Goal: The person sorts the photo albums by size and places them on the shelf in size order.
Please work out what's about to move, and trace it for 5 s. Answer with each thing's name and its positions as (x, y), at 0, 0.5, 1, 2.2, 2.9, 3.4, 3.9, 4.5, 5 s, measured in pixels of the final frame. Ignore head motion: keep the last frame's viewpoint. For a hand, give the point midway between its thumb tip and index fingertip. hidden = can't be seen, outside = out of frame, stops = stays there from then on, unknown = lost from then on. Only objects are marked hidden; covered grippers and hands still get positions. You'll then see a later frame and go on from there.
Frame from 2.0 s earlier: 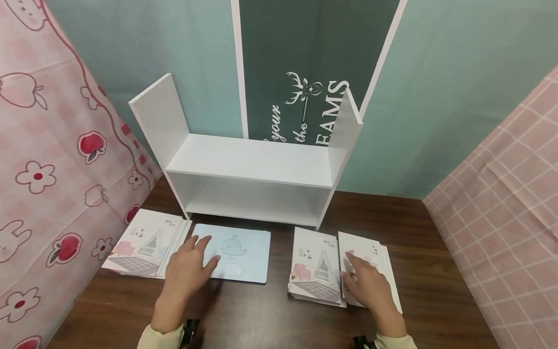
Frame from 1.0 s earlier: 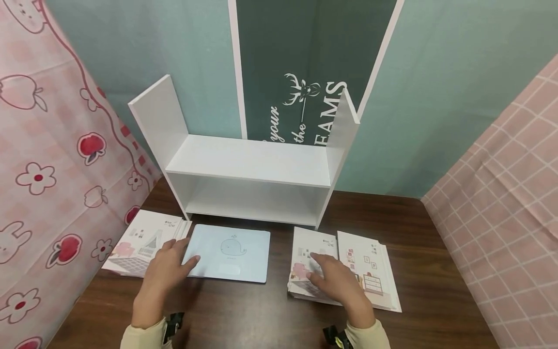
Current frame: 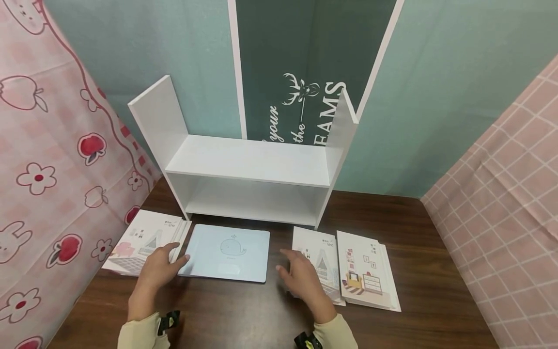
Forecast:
light blue whale album stack: (228, 253) (228, 253) (228, 253) (228, 251) (231, 252) (235, 250) (237, 242) (242, 232) (246, 219)
left hand: (184, 253) (186, 253) (189, 258) (188, 262) (188, 261) (190, 257) (188, 250) (189, 239) (192, 224)
right hand: (284, 261) (275, 260) (273, 264) (267, 270) (270, 270) (276, 267) (283, 260) (289, 250) (295, 238)

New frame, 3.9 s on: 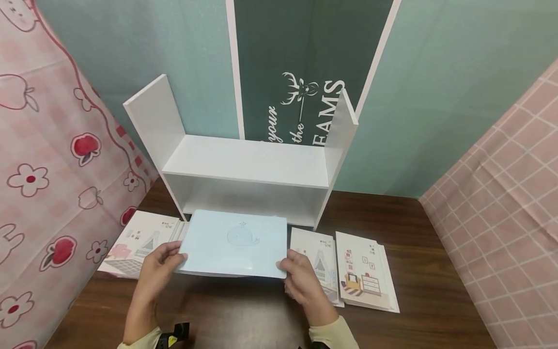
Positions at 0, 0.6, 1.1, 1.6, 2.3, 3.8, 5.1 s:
light blue whale album stack: (235, 243) (239, 233) (244, 221) (248, 202) (248, 183) (250, 162) (251, 160)
left hand: (185, 251) (185, 241) (188, 226) (190, 203) (189, 184) (205, 170) (210, 192)
right hand: (281, 262) (287, 252) (293, 239) (298, 219) (301, 199) (304, 182) (293, 209)

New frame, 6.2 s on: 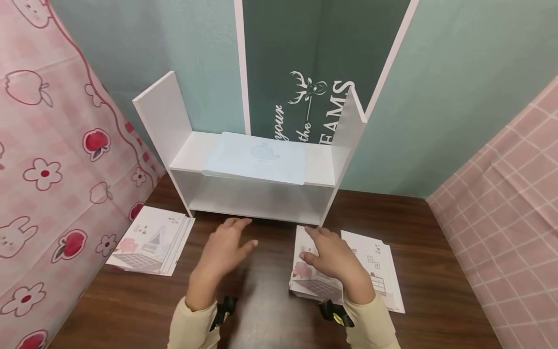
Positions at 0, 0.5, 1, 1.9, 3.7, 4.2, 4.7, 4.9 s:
left hand: (257, 233) (291, 251) (310, 264) (341, 283) (357, 289) (357, 290) (353, 288) (346, 289)
right hand: (309, 244) (333, 256) (351, 264) (381, 273) (405, 296) (412, 294) (408, 290) (402, 292)

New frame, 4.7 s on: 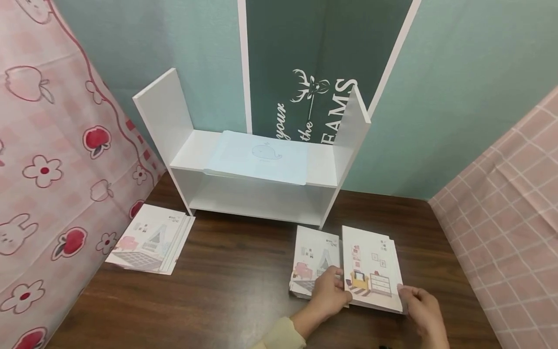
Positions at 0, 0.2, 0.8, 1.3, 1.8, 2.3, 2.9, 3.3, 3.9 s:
album stack with yellow sofa cover: (371, 269) (363, 268) (349, 261) (337, 259) (323, 256) (305, 248) (284, 240) (271, 234) (251, 231)
left hand: (354, 290) (347, 290) (330, 279) (318, 277) (302, 274) (282, 268) (261, 261) (246, 256) (223, 250)
right hand: (410, 292) (403, 294) (384, 290) (372, 288) (357, 283) (341, 277) (321, 271) (304, 265) (282, 262)

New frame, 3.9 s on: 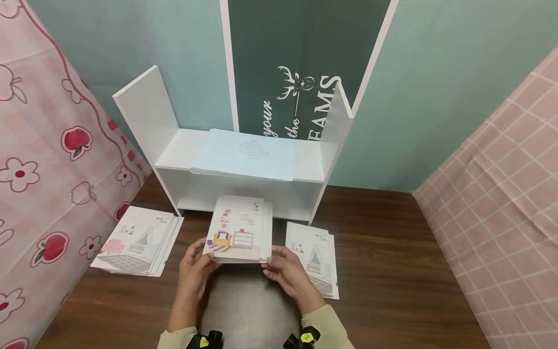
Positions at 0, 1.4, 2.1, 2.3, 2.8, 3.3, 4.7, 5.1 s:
album stack with yellow sofa cover: (240, 229) (211, 203) (207, 196) stops
left hand: (212, 249) (183, 224) (179, 207) (178, 207) (176, 208) (178, 221) (228, 247) (245, 252)
right hand: (272, 258) (239, 233) (233, 219) (234, 219) (235, 218) (226, 240) (256, 256) (274, 257)

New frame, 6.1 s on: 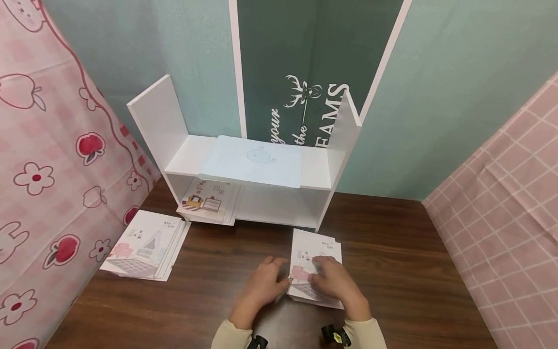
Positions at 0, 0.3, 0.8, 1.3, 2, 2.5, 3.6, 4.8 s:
album stack with pink bedroom cover: (316, 269) (316, 269) (317, 268) (316, 268) (316, 268) (309, 267) (274, 249) (257, 223)
left hand: (292, 274) (297, 274) (296, 276) (299, 282) (300, 284) (292, 282) (254, 270) (237, 243)
right hand: (319, 272) (333, 272) (349, 281) (349, 284) (349, 288) (340, 285) (308, 274) (288, 248)

